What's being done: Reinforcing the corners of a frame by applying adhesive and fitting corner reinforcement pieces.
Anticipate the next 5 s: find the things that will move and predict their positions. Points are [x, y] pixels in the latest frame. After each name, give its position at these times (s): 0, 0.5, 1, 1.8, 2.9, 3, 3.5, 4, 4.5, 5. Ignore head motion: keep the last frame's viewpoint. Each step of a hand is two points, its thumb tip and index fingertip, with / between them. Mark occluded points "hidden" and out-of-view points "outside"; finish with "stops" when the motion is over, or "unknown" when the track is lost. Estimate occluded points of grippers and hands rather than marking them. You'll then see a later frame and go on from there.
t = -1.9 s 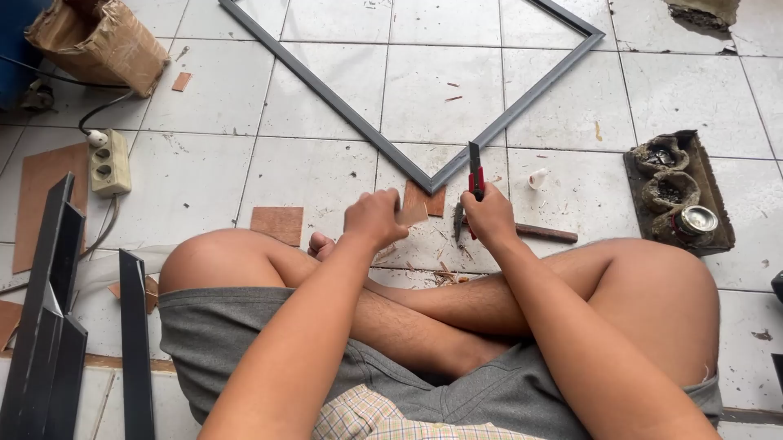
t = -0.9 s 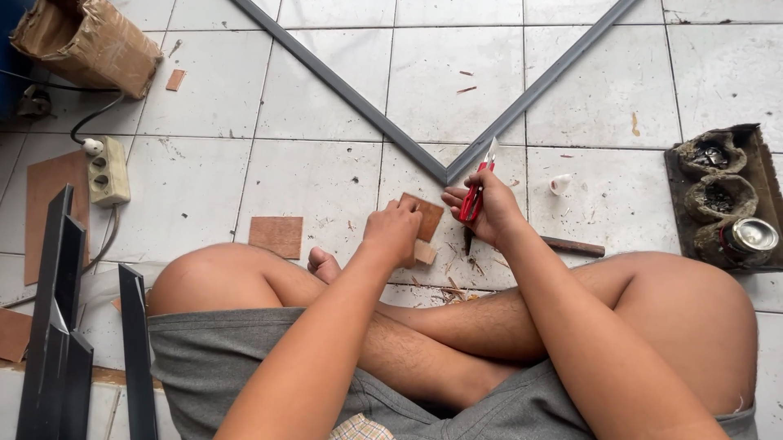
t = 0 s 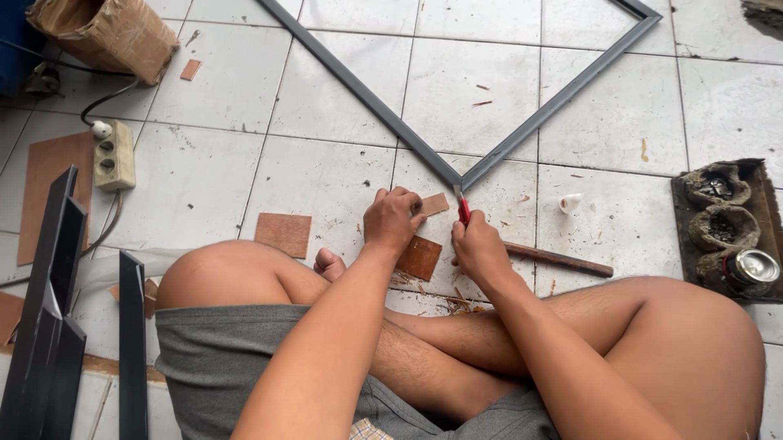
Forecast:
red utility knife: [464, 209] [438, 212] [437, 213] [474, 214] [469, 207] [455, 213] [441, 210] [438, 209] [453, 237] [464, 221]
light plywood strip: [432, 205] [432, 202] [432, 203] [447, 228] [431, 202] stops
left hand: [418, 219]/[416, 208] [420, 216]/[420, 212] [418, 215]/[416, 212] [437, 232]/[436, 227] [422, 214]/[425, 198] [425, 211]/[428, 207] [423, 204]/[426, 209] [427, 208]/[423, 208] [428, 205]/[425, 206] [421, 201]/[422, 192]
right hand: [457, 224]/[463, 229] [439, 226]/[449, 228] [439, 230]/[448, 232] [457, 231]/[467, 210] [457, 219]/[463, 213] [446, 225]/[450, 226] [440, 224]/[451, 227] [441, 224]/[450, 227] [456, 257]/[466, 258] [460, 237]/[464, 236]

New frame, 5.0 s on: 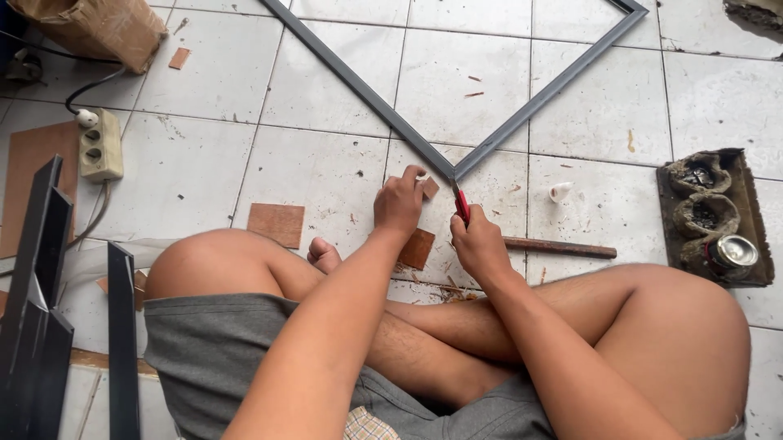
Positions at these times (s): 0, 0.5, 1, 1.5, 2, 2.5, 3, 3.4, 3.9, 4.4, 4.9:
red utility knife: [461, 204] [442, 195] [439, 191] [450, 217] [488, 204] [475, 208] [457, 218] [473, 200] [462, 196] [447, 225] [446, 227]
light plywood strip: [428, 188] [432, 186] [435, 183] [432, 188] [382, 223] [382, 223] [382, 223] [382, 223] [382, 223] hidden hidden
small triangular plywood piece: hidden hidden hidden hidden [441, 203] [447, 221] [419, 207] [440, 205] [444, 208] [421, 208] [424, 208]
left hand: [419, 186]/[420, 177] [426, 189]/[425, 193] [428, 188]/[422, 194] [420, 191]/[421, 196] [428, 195]/[434, 195] [440, 221]/[443, 213] [422, 209]/[420, 197] [433, 199]/[435, 198] [441, 199]/[442, 210] [413, 203]/[422, 209] [413, 202]/[421, 211]
right hand: [458, 219]/[461, 220] [442, 210]/[449, 210] [445, 208]/[451, 211] [458, 237]/[464, 239] [469, 225]/[480, 215] [457, 233]/[465, 222] [444, 242]/[452, 244] [449, 215]/[456, 212] [445, 217]/[449, 211] [444, 236]/[454, 239] [445, 229]/[455, 241]

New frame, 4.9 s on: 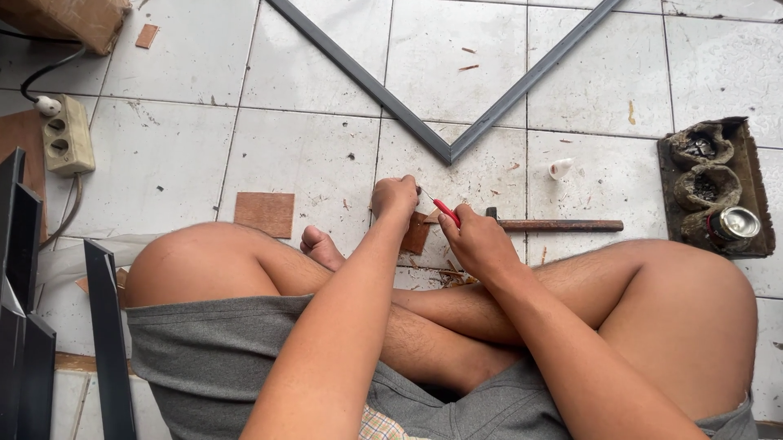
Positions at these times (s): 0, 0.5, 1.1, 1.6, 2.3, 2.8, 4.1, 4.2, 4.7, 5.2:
red utility knife: [445, 211] [446, 210] [447, 212] [446, 211] [447, 212] [444, 210] [489, 186] [487, 185] [449, 218] [447, 218]
small triangular plywood piece: [418, 191] [419, 190] [421, 190] [420, 191] [421, 191] [422, 191] [460, 192] [460, 194] [420, 192] [419, 192]
left hand: [407, 185]/[416, 194] [409, 185]/[417, 193] [410, 185]/[417, 192] [410, 185]/[415, 191] [410, 185]/[416, 191] [412, 186]/[416, 191] [455, 192]/[457, 206] [457, 193]/[457, 206] [413, 194]/[417, 205] [416, 193]/[416, 202]
right hand: [446, 214]/[454, 225] [446, 214]/[453, 226] [446, 215]/[455, 228] [445, 215]/[456, 229] [445, 216]/[456, 229] [442, 214]/[456, 232] [465, 194]/[467, 206] [464, 193]/[463, 203] [451, 228]/[453, 229] [449, 226]/[453, 227]

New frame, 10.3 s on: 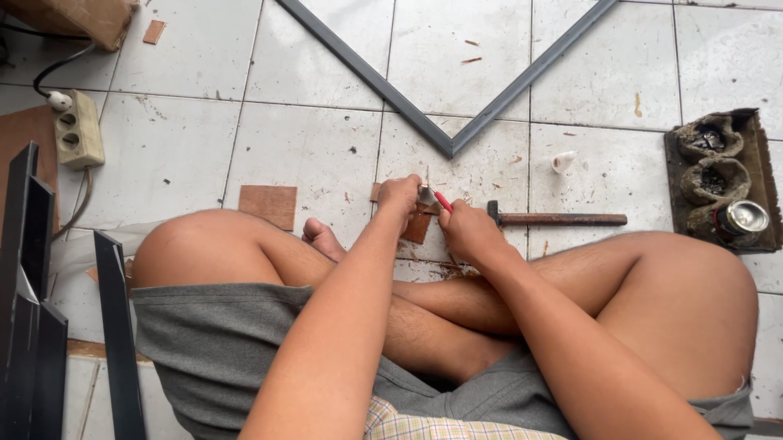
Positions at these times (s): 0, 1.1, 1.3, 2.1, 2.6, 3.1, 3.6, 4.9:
red utility knife: [442, 202] [455, 226] stops
small triangular plywood piece: [422, 187] [450, 179] [466, 170] [489, 150] [467, 160] [467, 162] [468, 160] [440, 149]
small white glue bottle: [562, 163] [562, 163] [562, 163] [562, 163] [562, 163] [562, 163] [571, 161] [483, 175]
gray rectangular frame: [449, 12] [449, 12] [449, 12] outside outside outside stops
left hand: [416, 183]/[421, 191] [438, 179]/[442, 194] [453, 170]/[459, 180] [455, 185]/[459, 147] [453, 179]/[459, 149] [448, 195]/[456, 156] [452, 197]/[458, 159] [442, 194]/[445, 155]
right hand: [445, 212]/[452, 220] [455, 164]/[451, 170] [488, 150]/[495, 166] [498, 150]/[501, 152] [482, 157]/[481, 164] [660, 71]/[629, 114] [556, 181]/[587, 152] [473, 181]/[479, 181]

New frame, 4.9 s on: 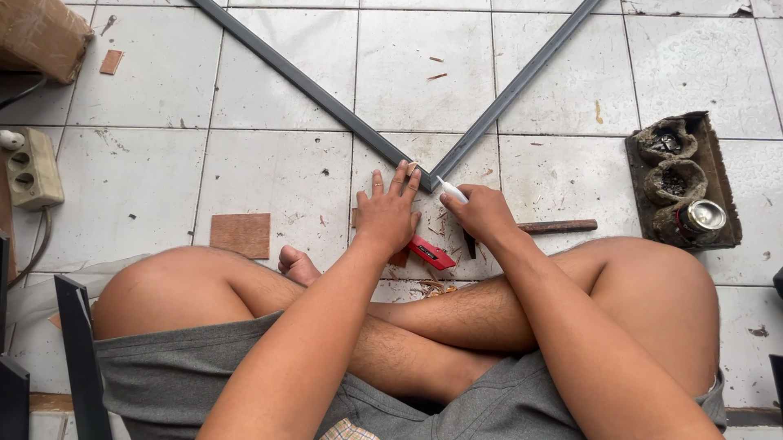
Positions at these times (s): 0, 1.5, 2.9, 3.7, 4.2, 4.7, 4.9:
small triangular plywood piece: [411, 167] [413, 166] hidden [435, 177] [435, 177] hidden hidden
small white glue bottle: [454, 192] [450, 187] [481, 165] [483, 163] [482, 163] [499, 156] [502, 157]
left hand: [416, 212]/[416, 173] [415, 213]/[415, 171] [402, 173]/[407, 167] [426, 186]/[431, 160] [426, 188]/[432, 162] [427, 193]/[440, 173] [441, 219]/[438, 177]
right hand: [445, 199]/[451, 198] [443, 193]/[451, 201] [474, 165]/[467, 182] [473, 164]/[466, 181] [473, 164]/[467, 181] [493, 153]/[482, 168] [495, 155]/[484, 169]

